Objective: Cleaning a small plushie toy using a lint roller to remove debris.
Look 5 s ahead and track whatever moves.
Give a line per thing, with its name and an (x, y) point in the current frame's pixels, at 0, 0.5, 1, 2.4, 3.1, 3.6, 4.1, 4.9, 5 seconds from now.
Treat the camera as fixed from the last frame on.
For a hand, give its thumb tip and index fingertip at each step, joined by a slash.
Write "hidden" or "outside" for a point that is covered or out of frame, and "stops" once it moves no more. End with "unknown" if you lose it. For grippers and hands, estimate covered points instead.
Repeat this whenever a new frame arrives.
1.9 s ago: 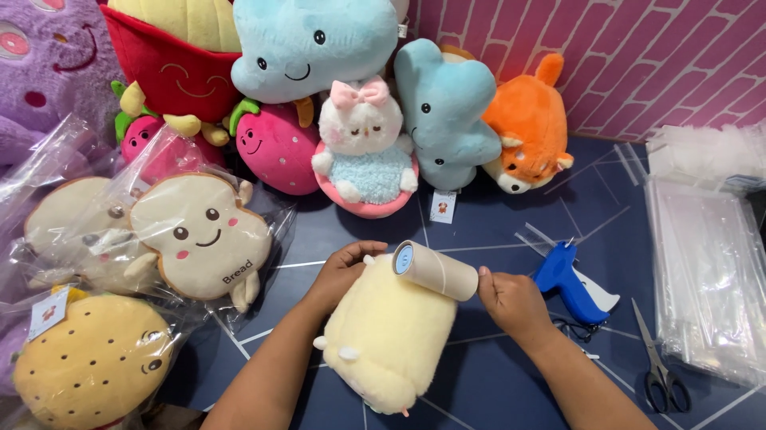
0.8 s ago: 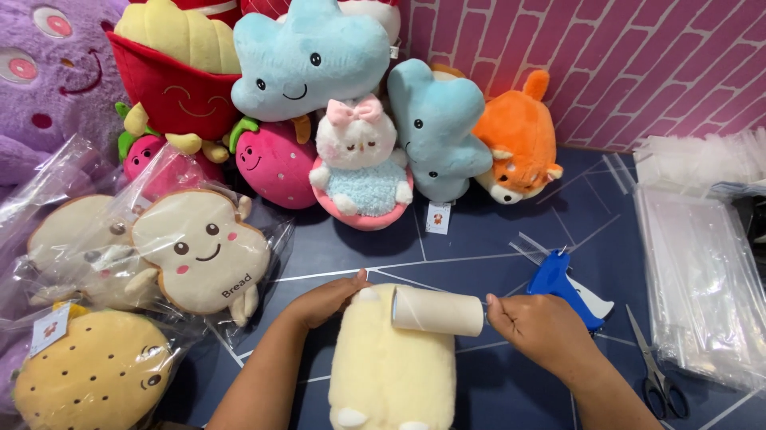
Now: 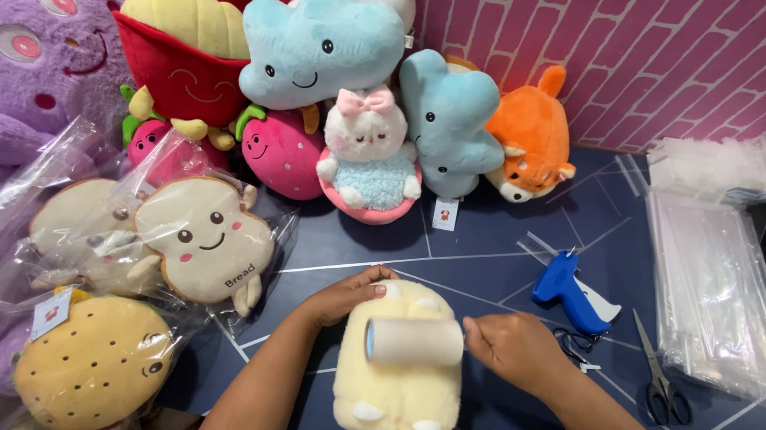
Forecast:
pale yellow plush toy: (397, 361) (398, 363) (397, 362) (395, 360) (400, 356) (404, 322) (423, 331) (428, 340) (432, 340)
lint roller with blue handle: (414, 340) (412, 336) (412, 350) (423, 322) (403, 350) (459, 264) (455, 266) (441, 290) (443, 279)
left hand: (386, 289)/(396, 285) (388, 289)/(399, 285) (387, 290)/(401, 285) (384, 289)/(399, 282) (388, 284)/(399, 283) (360, 298)/(376, 240) (386, 306)/(392, 252) (402, 306)/(401, 256) (400, 289)/(400, 259)
right hand: (467, 326)/(495, 349) (463, 324)/(491, 348) (461, 330)/(489, 355) (464, 309)/(489, 335) (448, 334)/(460, 374) (478, 287)/(457, 326) (498, 275)/(499, 308) (493, 288)/(483, 334) (484, 306)/(462, 292)

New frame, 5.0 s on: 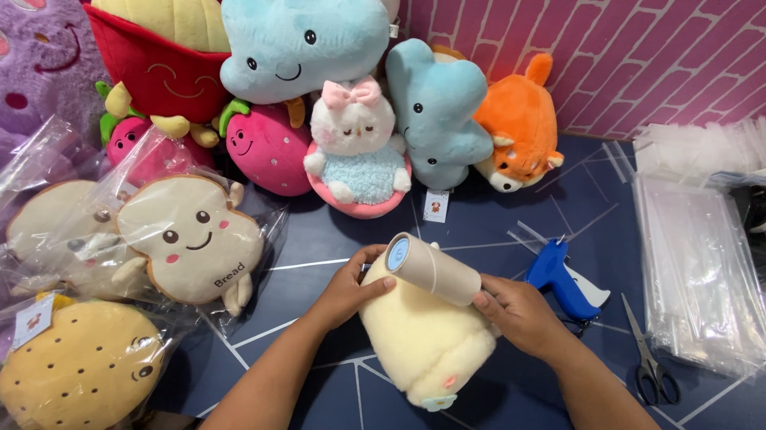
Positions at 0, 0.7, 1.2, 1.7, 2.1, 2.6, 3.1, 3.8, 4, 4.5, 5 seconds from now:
pale yellow plush toy: (425, 331) (418, 305) (415, 305) (418, 314) (418, 314) (418, 317) (415, 316) (419, 319) (415, 310) (412, 311) (404, 310)
lint roller with blue handle: (434, 270) (455, 236) (431, 324) (440, 285) (441, 268) (442, 257) (441, 306) (430, 285) (429, 346) (440, 345) (441, 338)
left hand: (392, 281)/(391, 251) (387, 276)/(378, 237) (386, 275)/(382, 241) (388, 275)/(386, 243) (388, 275)/(389, 243) (386, 275)/(387, 244) (386, 275)/(388, 244) (394, 269)/(395, 242) (391, 268)/(393, 241) (384, 269)/(390, 240) (369, 276)/(386, 243)
right hand: (476, 294)/(454, 282) (468, 291)/(493, 288) (477, 296)/(489, 314) (490, 273)/(515, 303) (487, 266)/(509, 301) (487, 260)/(504, 298) (486, 281)/(512, 316) (481, 281)/(502, 310) (470, 303)/(496, 338) (476, 303)/(499, 335) (468, 296)/(498, 329)

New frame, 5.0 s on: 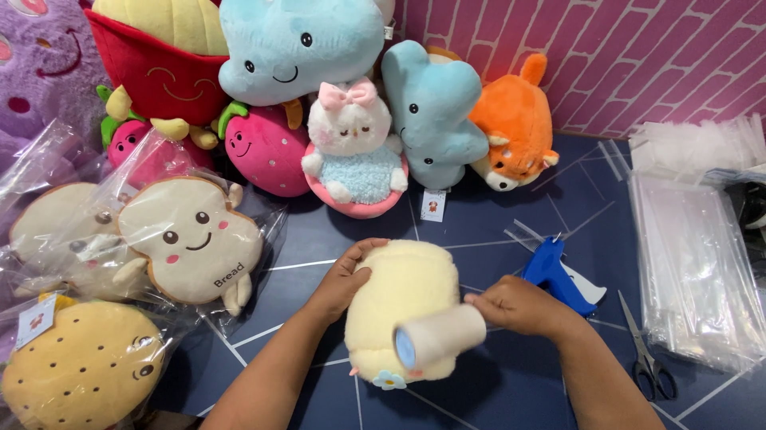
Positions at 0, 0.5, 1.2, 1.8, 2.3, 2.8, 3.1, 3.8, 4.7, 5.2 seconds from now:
pale yellow plush toy: (402, 308) (399, 315) (413, 288) (430, 257) (437, 262) (429, 271) (422, 266) (428, 279) (434, 264) (438, 265)
lint roller with blue handle: (439, 336) (442, 254) (462, 221) (479, 229) (493, 231) (487, 249) (479, 250) (477, 270) (470, 267) (458, 304)
left hand: (368, 275)/(384, 242) (366, 271)/(386, 249) (375, 306)/(380, 227) (432, 314)/(411, 247) (411, 308)/(412, 256) (400, 297)/(392, 253) (393, 287)/(381, 244) (383, 275)/(395, 255) (408, 302)/(393, 251) (388, 279)/(393, 252)
right hand: (465, 294)/(495, 326) (479, 257)/(464, 318) (498, 260)/(468, 278) (509, 264)/(491, 259) (516, 272)/(505, 270) (513, 290)/(508, 267) (506, 289)/(506, 282) (504, 307)/(497, 279) (496, 295)/(491, 296) (488, 324)/(487, 316)

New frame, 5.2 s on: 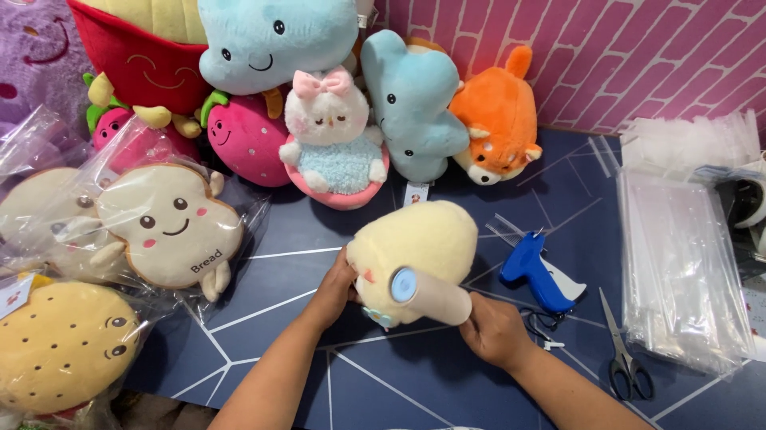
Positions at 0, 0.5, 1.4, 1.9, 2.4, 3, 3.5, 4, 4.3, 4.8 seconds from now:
pale yellow plush toy: (413, 257) (402, 243) (398, 263) (400, 264) (403, 260) (418, 274) (402, 269) (407, 276) stops
lint roller with blue handle: (431, 296) (417, 302) (468, 242) (470, 239) (474, 239) (483, 228) (469, 240) (450, 261) (419, 306) (431, 294)
left hand: (360, 269)/(370, 243) (377, 285)/(351, 227) (351, 272)/(359, 247) (357, 282)/(352, 238) (379, 313)/(371, 261) (389, 337)/(345, 265) (370, 283)/(358, 234) (381, 314)/(370, 255) (385, 319)/(362, 252) (389, 320)/(364, 254)
right hand: (459, 317)/(460, 310) (454, 319)/(458, 316) (484, 283)/(480, 265) (490, 280)/(485, 285) (493, 283)/(491, 259) (504, 271)/(494, 271) (493, 279)/(483, 277) (480, 299)/(478, 281) (454, 333)/(457, 328) (461, 325)/(461, 314)

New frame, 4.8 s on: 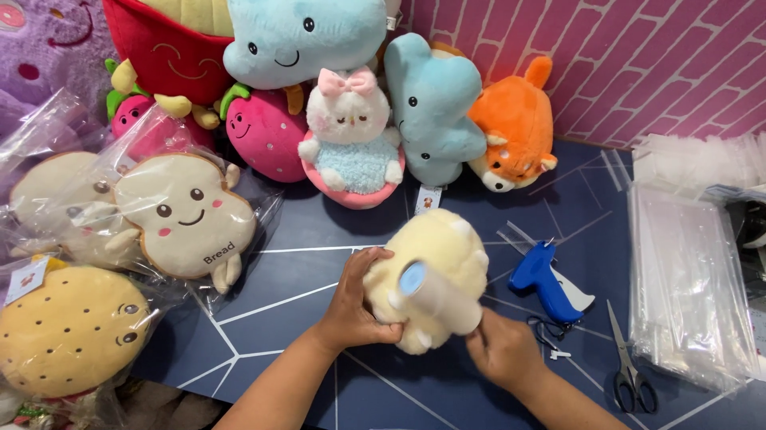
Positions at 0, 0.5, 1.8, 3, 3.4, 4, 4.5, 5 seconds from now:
pale yellow plush toy: (427, 278) (439, 291) (424, 265) (413, 272) (406, 267) (403, 269) (416, 282) (385, 270)
lint roller with blue handle: (440, 297) (510, 231) (442, 296) (454, 301) (438, 321) (450, 305) (496, 250) (459, 256)
left hand: (400, 321)/(380, 254) (410, 338)/(395, 288) (411, 319)/(394, 269) (402, 328)/(394, 285) (383, 314)/(379, 279) (360, 292)/(375, 265) (382, 290)/(380, 236) (366, 271)/(363, 231)
right hand: (470, 329)/(469, 318) (513, 276)/(504, 261) (470, 326)/(468, 304) (474, 319)/(473, 295) (461, 332)/(468, 330) (469, 320)/(466, 306) (503, 291)/(494, 303) (478, 297)/(476, 273)

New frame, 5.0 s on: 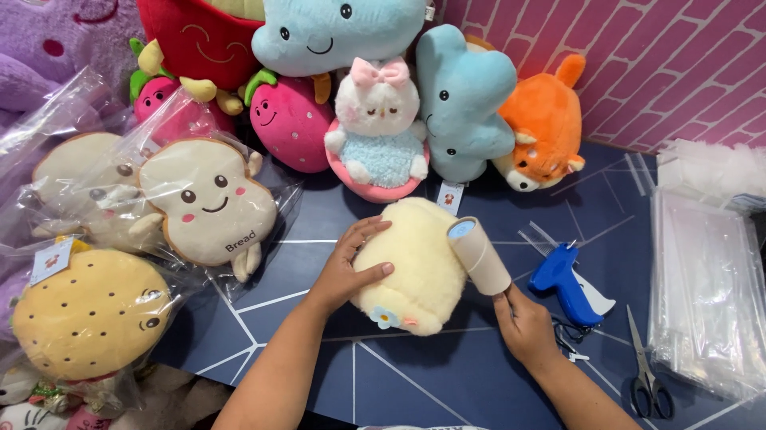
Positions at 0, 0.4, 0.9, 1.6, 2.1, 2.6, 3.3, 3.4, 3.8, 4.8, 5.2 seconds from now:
pale yellow plush toy: (409, 268) (417, 277) (420, 284) (421, 286) (427, 284) (415, 294) (415, 297) (416, 300) (415, 297) (425, 309) (424, 322)
lint roller with blue handle: (480, 256) (465, 285) (470, 279) (457, 301) (494, 250) (458, 317) (453, 320) (477, 268) (452, 320) (483, 253) (477, 265)
left hand: (390, 268)/(388, 227) (391, 276)/(398, 227) (393, 266)/(402, 232) (396, 269)/(403, 234) (389, 271)/(396, 222) (397, 279)/(404, 233) (399, 283)/(409, 239) (401, 285)/(413, 241) (396, 279)/(409, 239) (401, 270)/(404, 232) (408, 284)/(409, 244)
right hand: (499, 298)/(496, 273) (493, 314)/(497, 313) (499, 313)/(497, 292) (491, 331)/(491, 320) (511, 294)/(500, 292) (488, 341)/(486, 331) (482, 339)/(490, 332) (502, 307)/(500, 293) (478, 337)/(486, 335) (492, 297)/(471, 307) (498, 305)/(486, 312)

